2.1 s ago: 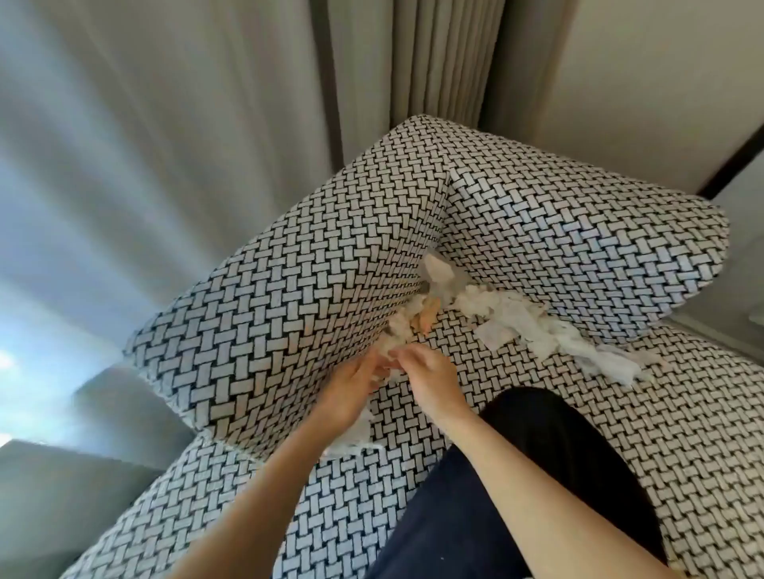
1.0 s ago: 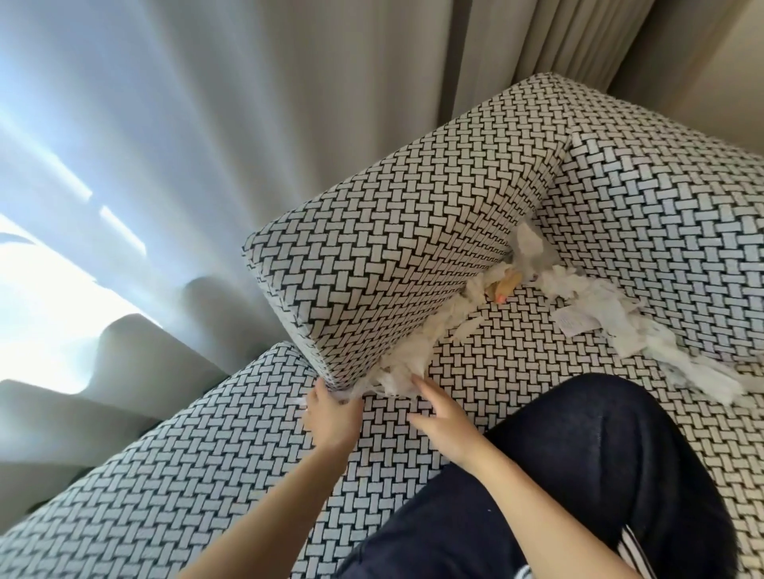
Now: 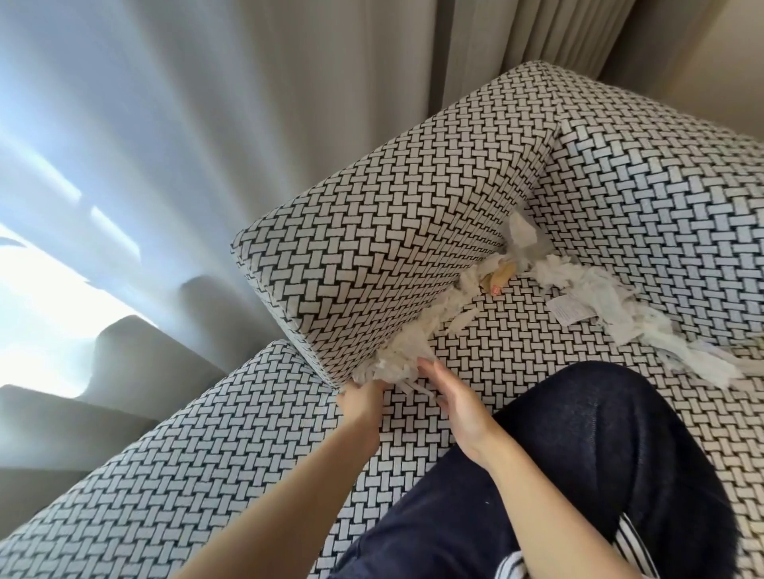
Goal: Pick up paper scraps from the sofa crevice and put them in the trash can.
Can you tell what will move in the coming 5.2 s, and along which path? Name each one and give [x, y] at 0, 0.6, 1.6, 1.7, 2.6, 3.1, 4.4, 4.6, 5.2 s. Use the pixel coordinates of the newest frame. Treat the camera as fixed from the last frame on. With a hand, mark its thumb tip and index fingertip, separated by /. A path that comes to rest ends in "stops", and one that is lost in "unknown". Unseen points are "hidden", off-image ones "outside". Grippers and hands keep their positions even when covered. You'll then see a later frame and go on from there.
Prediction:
narrow white paper strip: hidden hidden hidden hidden [389, 371] [373, 382] [490, 308] [543, 286] outside
wide crumpled white tissue: hidden hidden hidden hidden [434, 366] [435, 375] [549, 365] [637, 353] outside
bunch of shredded white tissue: [394, 370] [394, 373] [397, 369] [403, 366] [408, 375] [405, 385] [409, 392] stops
left hand: [389, 385]/[372, 381] [374, 392]/[350, 383] [387, 384]/[385, 375] [395, 383]/[388, 374] [393, 375]/[383, 367] [384, 381]/[378, 369] [482, 324]/[499, 296] [542, 309]/[552, 263] outside
right hand: [430, 361]/[410, 356] [439, 355]/[414, 346] [441, 353]/[419, 355] [445, 354]/[421, 355] [450, 357]/[433, 352] [445, 383]/[444, 359] [576, 344]/[574, 331] [648, 350]/[663, 327] outside

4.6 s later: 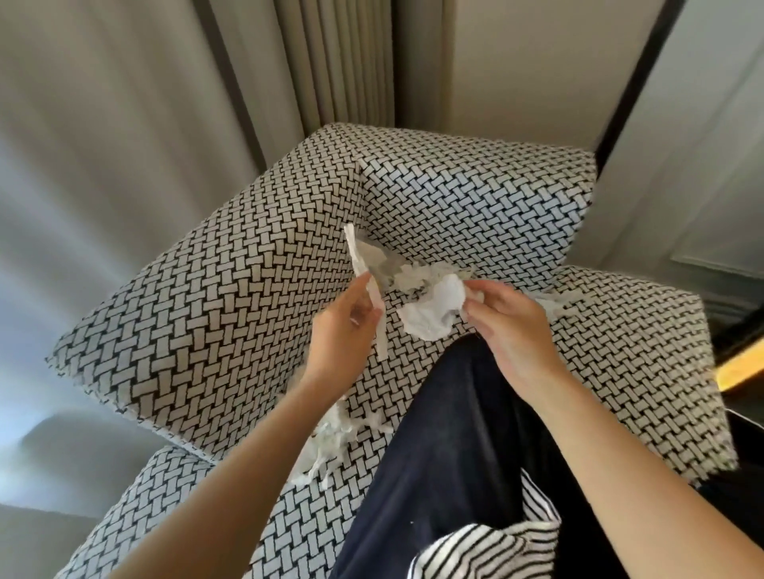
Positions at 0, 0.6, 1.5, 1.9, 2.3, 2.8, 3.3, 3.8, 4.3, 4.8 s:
narrow white paper strip: [370, 286] [613, 288] outside hidden hidden hidden hidden hidden hidden hidden
wide crumpled white tissue: [433, 308] [683, 311] outside [746, 446] [730, 479] stops
small crumpled white tissue: hidden hidden hidden hidden hidden hidden hidden [336, 426] [364, 360] [372, 381]
bunch of shredded white tissue: [331, 439] [331, 439] [331, 439] [331, 439] [331, 439] [331, 439] [331, 439] [331, 439] [339, 434] [344, 425]
left hand: [377, 305]/[370, 266] [617, 271]/[614, 269] outside outside [752, 317]/[753, 313] [457, 287]/[469, 290] [287, 401]/[295, 399] [300, 430]/[311, 422] [314, 429]/[322, 410] [335, 438]/[331, 406]
right hand: [460, 305]/[460, 283] [750, 300]/[756, 272] outside outside outside [538, 274]/[518, 278] [341, 385]/[334, 386] [341, 430]/[330, 411] [370, 369]/[366, 359] [366, 377]/[369, 348]

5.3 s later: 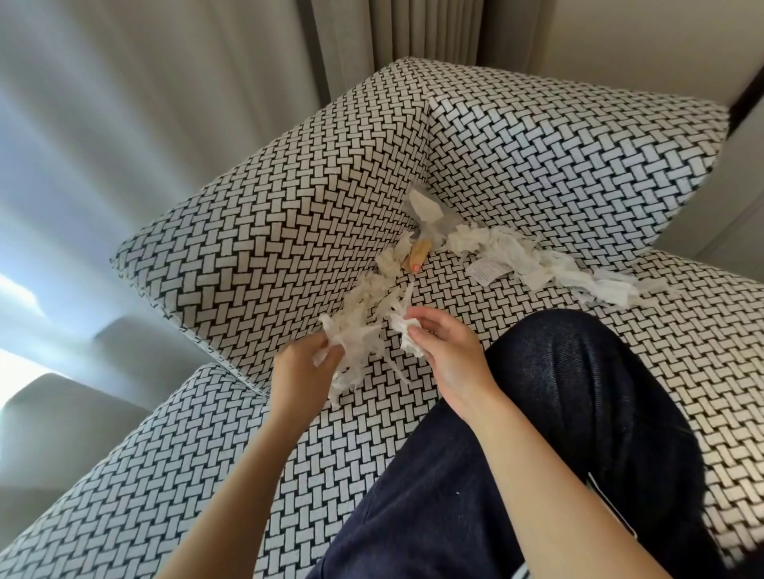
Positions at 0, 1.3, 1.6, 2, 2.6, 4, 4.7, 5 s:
small crumpled white tissue: [405, 327] outside outside outside outside hidden hidden hidden
bunch of shredded white tissue: [353, 349] [615, 245] [691, 314] outside outside hidden hidden hidden
left hand: [340, 342]/[338, 347] [685, 224]/[702, 222] outside outside outside outside outside outside
right hand: [407, 331]/[403, 311] outside outside outside outside outside outside outside

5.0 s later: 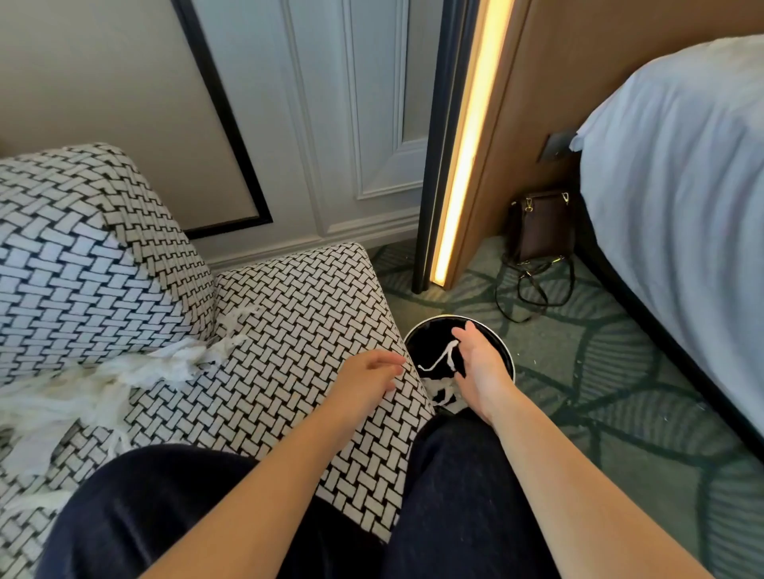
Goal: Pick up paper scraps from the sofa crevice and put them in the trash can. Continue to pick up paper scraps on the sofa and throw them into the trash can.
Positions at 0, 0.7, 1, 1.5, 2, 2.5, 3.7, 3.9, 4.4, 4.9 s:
long twisted white tissue strip: hidden [79, 504] [79, 504] [79, 504] [79, 504] [63, 517] outside outside outside [247, 363]
ragged white tissue scrap: hidden hidden hidden hidden hidden outside outside outside outside [36, 403]
left hand: [398, 365]/[413, 359] [191, 350]/[216, 334] outside outside outside outside outside outside outside [46, 397]/[32, 401]
right hand: [456, 326]/[453, 331] [312, 320]/[296, 323] [15, 421]/outside outside outside/[35, 559] outside outside outside outside [179, 374]/[185, 365]

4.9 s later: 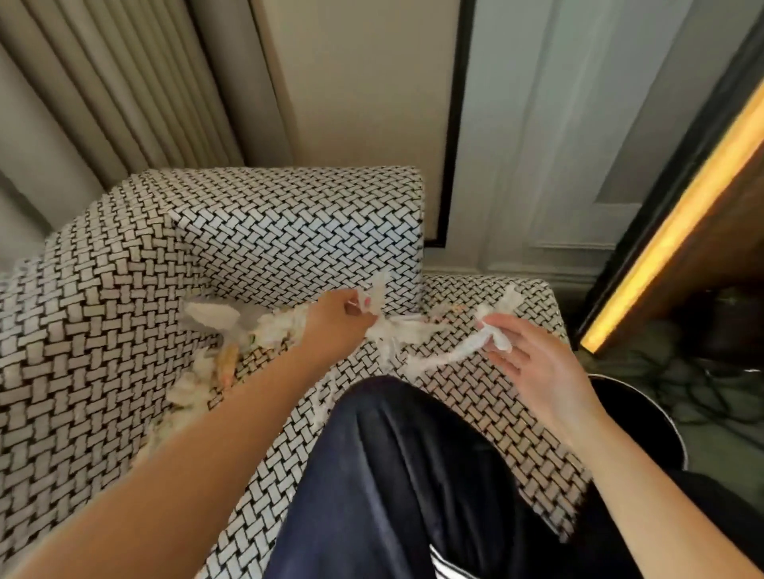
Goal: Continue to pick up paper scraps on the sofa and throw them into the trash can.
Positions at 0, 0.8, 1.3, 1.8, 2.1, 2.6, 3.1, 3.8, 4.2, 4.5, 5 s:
long twisted white tissue strip: [472, 341] [625, 383] [608, 393] [602, 421] [609, 411] [641, 445] hidden hidden hidden hidden hidden
ragged white tissue scrap: [380, 313] [580, 337] [588, 341] [595, 370] [650, 390] [632, 431] hidden hidden hidden hidden hidden
small white tissue wad: hidden hidden hidden hidden hidden hidden hidden hidden outside outside [196, 568]
left hand: [376, 312]/[371, 311] [574, 340]/[569, 336] [593, 354]/[593, 346] [594, 378]/[585, 364] [593, 369]/[593, 354] [588, 370]/[597, 367] [562, 350]/[572, 351] [166, 491]/[182, 476] outside outside/[148, 572] outside/[173, 557]
right hand: [509, 318]/[483, 319] [678, 365]/[670, 371] [624, 349]/[598, 348] [586, 373]/[567, 373] [626, 383]/[613, 378] [708, 410]/[646, 405] [639, 357]/[608, 349] [265, 397]/[246, 399] [181, 564]/[168, 548] outside/[121, 573] outside/[163, 555]

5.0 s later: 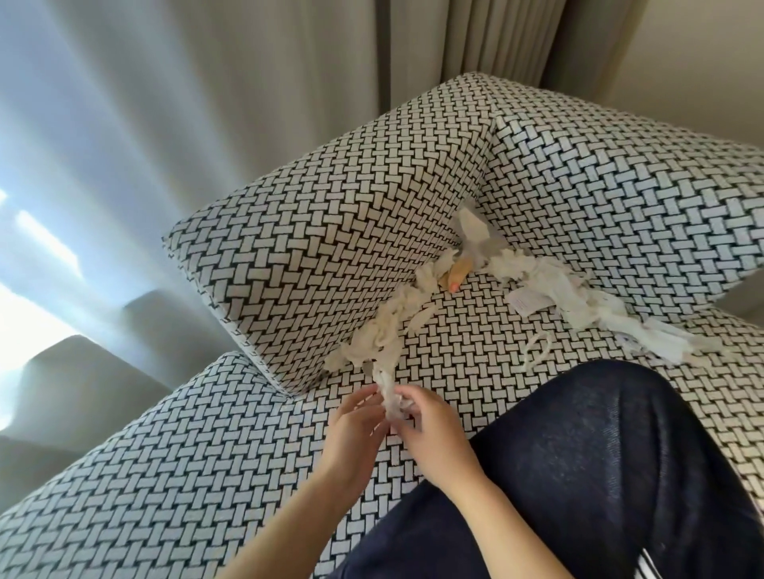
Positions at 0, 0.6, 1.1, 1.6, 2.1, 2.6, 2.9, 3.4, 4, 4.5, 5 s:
small white tissue wad: [396, 406] [422, 367] [427, 368] [428, 368] [432, 369] [485, 359] [699, 391] outside outside outside hidden
torn white tissue piece: [361, 349] [361, 349] [376, 352] [380, 360] [383, 373] [445, 338] [586, 318] outside outside outside hidden
left hand: [384, 412]/[384, 388] [377, 390]/[371, 361] [381, 365]/[371, 334] [375, 384]/[384, 366] [371, 391]/[373, 370] [423, 323]/[422, 315] [556, 291]/[552, 282] outside outside outside outside
right hand: [387, 410]/[385, 382] [421, 384]/[429, 371] [427, 382]/[435, 367] [429, 382]/[435, 367] [432, 381]/[439, 366] [485, 388]/[493, 370] [699, 427]/[714, 404] outside outside outside outside

